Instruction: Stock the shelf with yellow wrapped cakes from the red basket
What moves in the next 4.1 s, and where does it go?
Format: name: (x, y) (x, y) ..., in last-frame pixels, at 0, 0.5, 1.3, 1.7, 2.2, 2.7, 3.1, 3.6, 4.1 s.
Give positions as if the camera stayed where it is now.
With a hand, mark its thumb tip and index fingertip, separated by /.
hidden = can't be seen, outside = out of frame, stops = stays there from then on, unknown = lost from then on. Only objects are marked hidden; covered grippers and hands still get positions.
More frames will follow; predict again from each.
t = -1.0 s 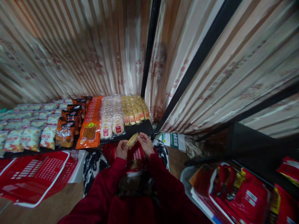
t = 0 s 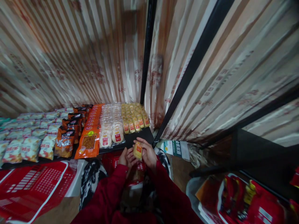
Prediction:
yellow wrapped cake: (138, 150) (137, 152) (139, 140) (143, 130) (144, 125) stops
left hand: (128, 146)/(134, 149) (134, 144)/(135, 144) (140, 138)/(136, 135) (142, 134)/(140, 129) (139, 134)/(140, 128) (137, 134)/(139, 129) (137, 134)/(139, 129) (137, 135)/(139, 129) (135, 142)/(139, 139)
right hand: (140, 146)/(138, 140) (137, 145)/(135, 138) (139, 144)/(141, 137) (144, 138)/(145, 130) (144, 130)/(148, 126) (144, 129)/(146, 125) (145, 130)/(145, 126) (144, 131)/(144, 126) (143, 134)/(142, 129)

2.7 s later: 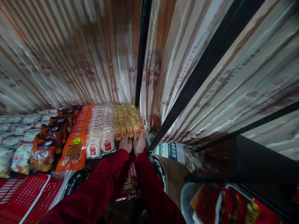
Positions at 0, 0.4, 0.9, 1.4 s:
left hand: (129, 141)/(131, 134) (129, 141)/(131, 134) (129, 142)/(132, 135) (126, 150)/(131, 146)
right hand: (137, 135)/(139, 129) (138, 136)/(138, 131) (137, 137)/(137, 132) (136, 141)/(135, 135)

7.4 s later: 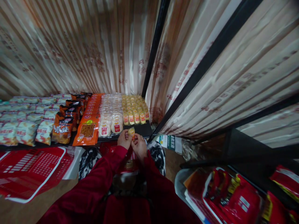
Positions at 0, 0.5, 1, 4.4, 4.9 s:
yellow wrapped cake: (132, 133) (138, 127) (133, 125) (127, 121) (127, 121)
left hand: (130, 136)/(129, 131) (136, 132)/(136, 127) (131, 130)/(130, 123) unknown
right hand: (132, 140)/(133, 135) (139, 133)/(140, 128) (134, 130)/(134, 126) unknown

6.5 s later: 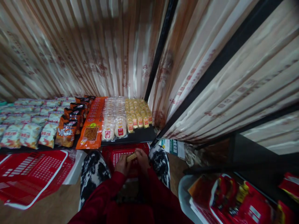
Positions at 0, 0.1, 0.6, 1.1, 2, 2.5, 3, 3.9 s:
yellow wrapped cake: (132, 157) (132, 155) (135, 147) (137, 144) (138, 128) (136, 127) stops
left hand: (129, 160)/(130, 157) (129, 159)/(130, 156) (134, 149)/(131, 152) (137, 147)/(134, 150) (134, 140)/(135, 131) (131, 139)/(132, 130) (131, 140)/(132, 131) (132, 137)/(136, 130)

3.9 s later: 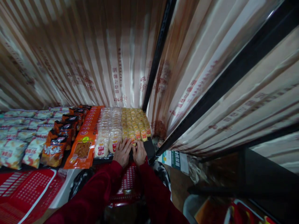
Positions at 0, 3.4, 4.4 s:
yellow wrapped cake: hidden (131, 175) (133, 166)
left hand: (128, 152)/(132, 144) (128, 176)/(126, 174) (128, 174)/(129, 164)
right hand: (134, 145)/(133, 143) (135, 171)/(135, 169) (138, 160)/(137, 161)

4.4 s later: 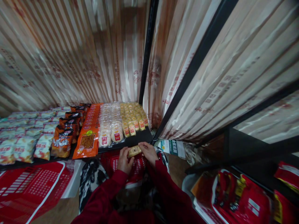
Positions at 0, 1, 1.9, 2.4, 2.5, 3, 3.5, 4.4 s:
yellow wrapped cake: (135, 151) (137, 149) (140, 143) (141, 133) (140, 131) (139, 128) stops
left hand: (131, 158)/(131, 150) (132, 153)/(132, 146) (138, 145)/(136, 148) (133, 145)/(135, 140) (132, 143)/(135, 138) (131, 143)/(135, 134) (130, 142)/(135, 135) (131, 143)/(135, 137)
right hand: (139, 144)/(138, 146) (142, 141)/(138, 145) (139, 145)/(140, 144) (143, 137)/(143, 132) (143, 135)/(144, 129) (142, 132)/(141, 127) (141, 131)/(140, 128) (140, 131)/(140, 126)

